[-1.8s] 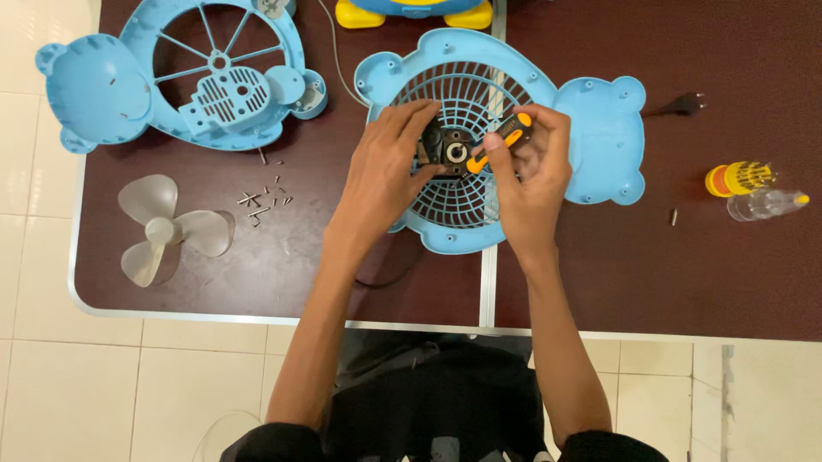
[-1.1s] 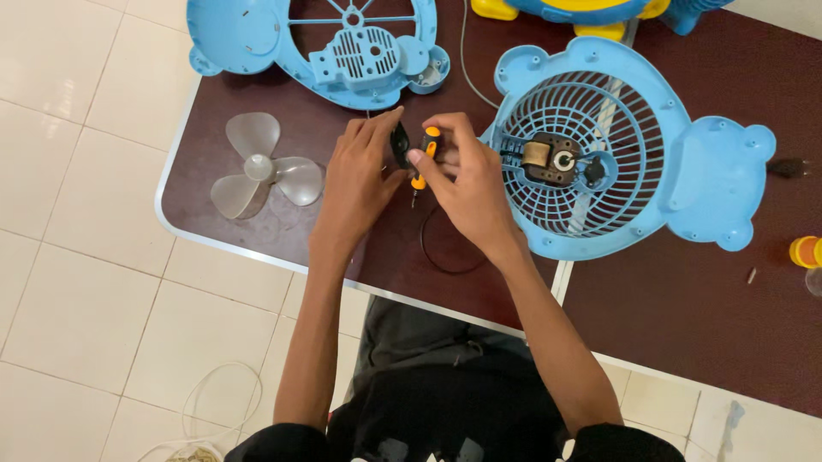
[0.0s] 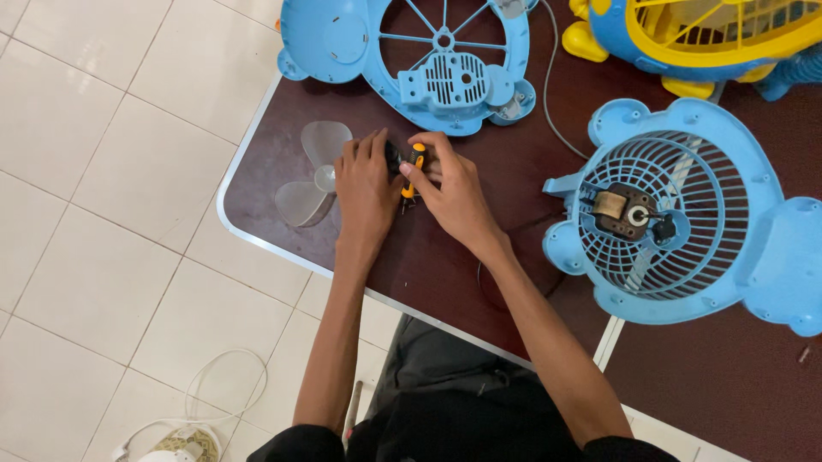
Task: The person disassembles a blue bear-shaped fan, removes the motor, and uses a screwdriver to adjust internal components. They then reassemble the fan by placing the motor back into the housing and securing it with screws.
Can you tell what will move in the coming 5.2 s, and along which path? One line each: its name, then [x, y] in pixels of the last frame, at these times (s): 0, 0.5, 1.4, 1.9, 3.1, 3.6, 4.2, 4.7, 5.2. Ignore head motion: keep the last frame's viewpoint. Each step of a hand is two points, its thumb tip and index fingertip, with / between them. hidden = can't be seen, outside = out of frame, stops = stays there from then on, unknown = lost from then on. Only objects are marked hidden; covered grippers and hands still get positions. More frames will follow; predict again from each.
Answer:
black and orange screwdriver: [412, 173] [437, 159] [706, 207] hidden [725, 234] [669, 225] [569, 197] [501, 181] [485, 178]
silver rotor with shaft: [638, 214] [638, 214] [638, 214] [642, 215] [639, 209] [588, 201] [503, 182] [431, 176] [411, 175]
left hand: [402, 175]/[383, 129] [419, 164]/[411, 130] [633, 210]/[651, 188] [647, 226]/[665, 203] [647, 232]/[667, 197] [602, 227]/[625, 189] [510, 210]/[521, 164] [439, 200]/[437, 160] [417, 195]/[410, 158]
right hand: [403, 166]/[411, 142] [425, 158]/[436, 127] [694, 200]/[693, 181] [668, 223]/[677, 211] [698, 217]/[692, 212] [622, 217]/[632, 203] [531, 190]/[537, 182] [468, 179]/[475, 171] [451, 174]/[455, 159]

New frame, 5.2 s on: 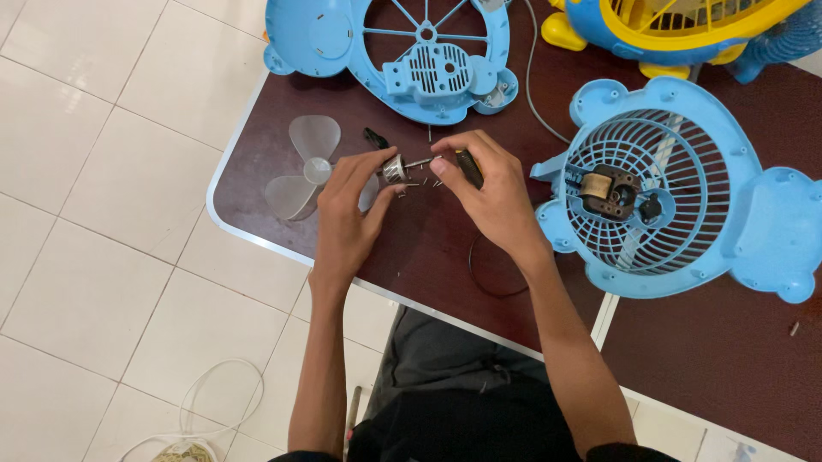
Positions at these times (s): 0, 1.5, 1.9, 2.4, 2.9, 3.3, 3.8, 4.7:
black and orange screwdriver: [467, 167] [470, 159] [437, 158] [443, 156] [463, 177] [482, 180] [498, 177] [498, 179]
silver rotor with shaft: [394, 168] [356, 171] [371, 174] [377, 173] [418, 174] [423, 173] [438, 170] [437, 174]
left hand: [400, 188]/[391, 150] [361, 188]/[349, 156] [379, 191]/[364, 161] [385, 191]/[369, 158] [419, 194]/[409, 155] [410, 182]/[409, 160] [422, 180]/[419, 168] [423, 177]/[419, 173]
right hand: [433, 164]/[436, 150] [438, 151]/[444, 143] [424, 157]/[426, 146] [425, 156]/[427, 144] [439, 175]/[436, 161] [449, 175]/[449, 162] [461, 175]/[463, 159] [460, 177]/[459, 160]

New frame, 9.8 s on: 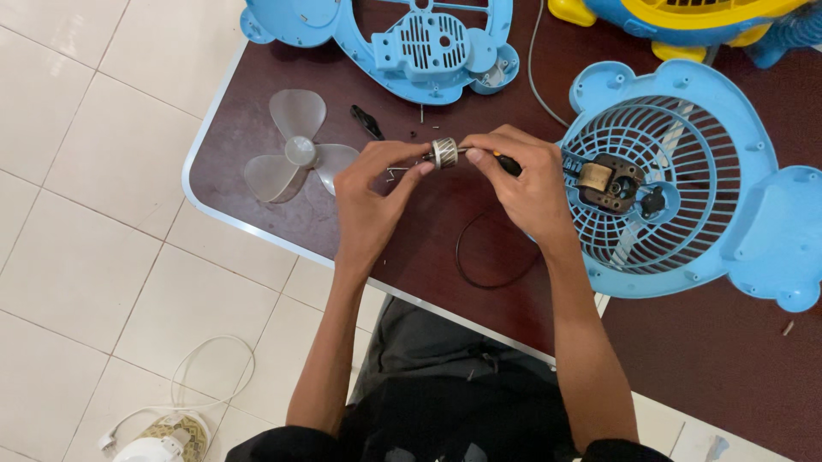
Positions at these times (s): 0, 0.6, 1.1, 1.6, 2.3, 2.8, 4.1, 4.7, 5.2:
small black shaft spacer: [426, 157] [426, 159] [426, 159] [426, 158] [428, 156] hidden hidden [409, 150] hidden
left hand: [426, 167]/[423, 147] [406, 151]/[408, 154] [422, 165]/[418, 151] [425, 168]/[417, 146] [424, 165]/[422, 148] [422, 160]/[422, 149] [423, 157]/[425, 151] [404, 152]/[400, 142] [406, 144]/[404, 140]

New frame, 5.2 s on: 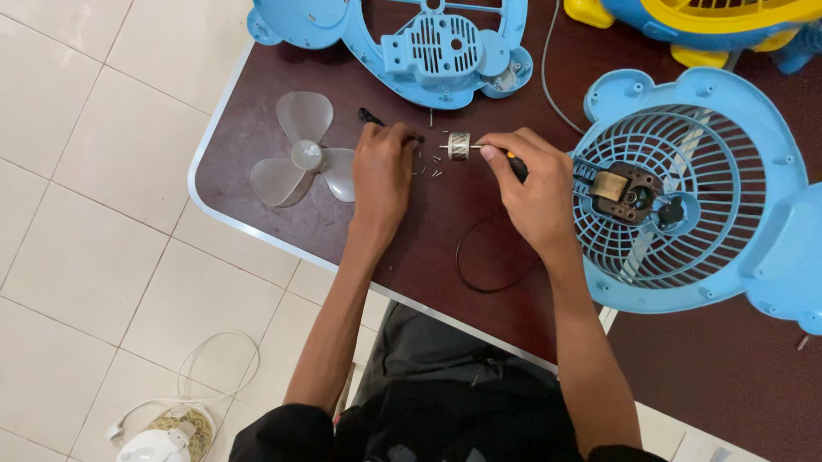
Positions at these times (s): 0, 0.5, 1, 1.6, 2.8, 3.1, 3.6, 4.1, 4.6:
black and orange screwdriver: [516, 166] [517, 166] [513, 166] [506, 170] [463, 181] [462, 179] [471, 181] [547, 191] [752, 217]
silver rotor with shaft: [459, 146] [458, 147] [456, 149] [442, 162] [420, 176] [419, 174] [418, 179] [433, 187] [449, 195]
motor stator with copper coil: [625, 193] [625, 193] [625, 193] [625, 193] [625, 193] [625, 193] [625, 193] [625, 193] [654, 210]
left hand: [412, 142]/[411, 139] [414, 143]/[411, 135] [414, 145]/[415, 136] [429, 167]/[426, 156] [404, 181]/[404, 172] [399, 179]/[401, 167] [409, 172]/[409, 162] [492, 174]/[497, 158] [639, 218]/[663, 192]
right hand: [487, 148]/[485, 140] [485, 148]/[484, 138] [481, 150]/[480, 140] [469, 162]/[466, 146] [440, 178]/[438, 168] [440, 177]/[438, 165] [446, 170]/[443, 153] [535, 163]/[534, 127] [753, 189]/[759, 176]

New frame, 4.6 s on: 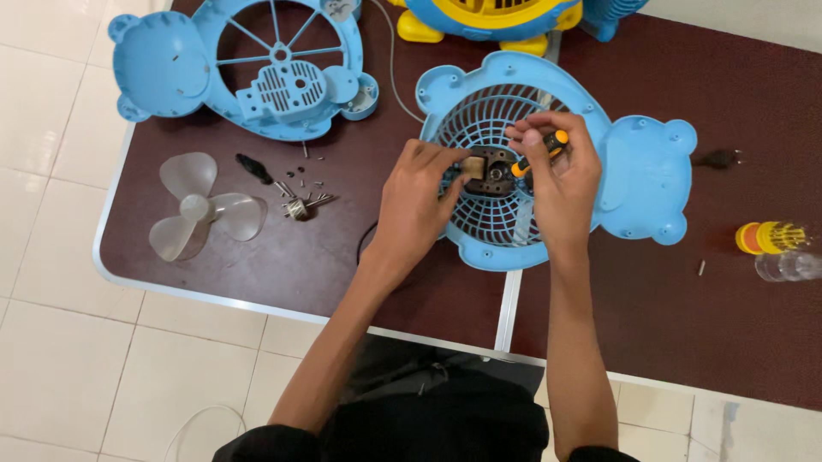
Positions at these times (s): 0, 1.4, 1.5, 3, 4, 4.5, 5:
black and orange screwdriver: [538, 153] [542, 157] [542, 156] [519, 161] [521, 170] [544, 151] [564, 150]
black motor bearing bracket: hidden hidden hidden hidden hidden [519, 136] [539, 130]
left hand: [460, 181]/[466, 152] [480, 199]/[486, 156] [479, 198]/[487, 154] [476, 196]/[476, 139] [478, 198]/[480, 140] [479, 192]/[482, 135] [481, 197]/[489, 152]
right hand: [527, 129]/[531, 118] [530, 138]/[528, 131] [531, 135]/[529, 130] [495, 158]/[485, 138] [499, 162]/[486, 150] [512, 143]/[519, 132] [536, 134]/[542, 121]

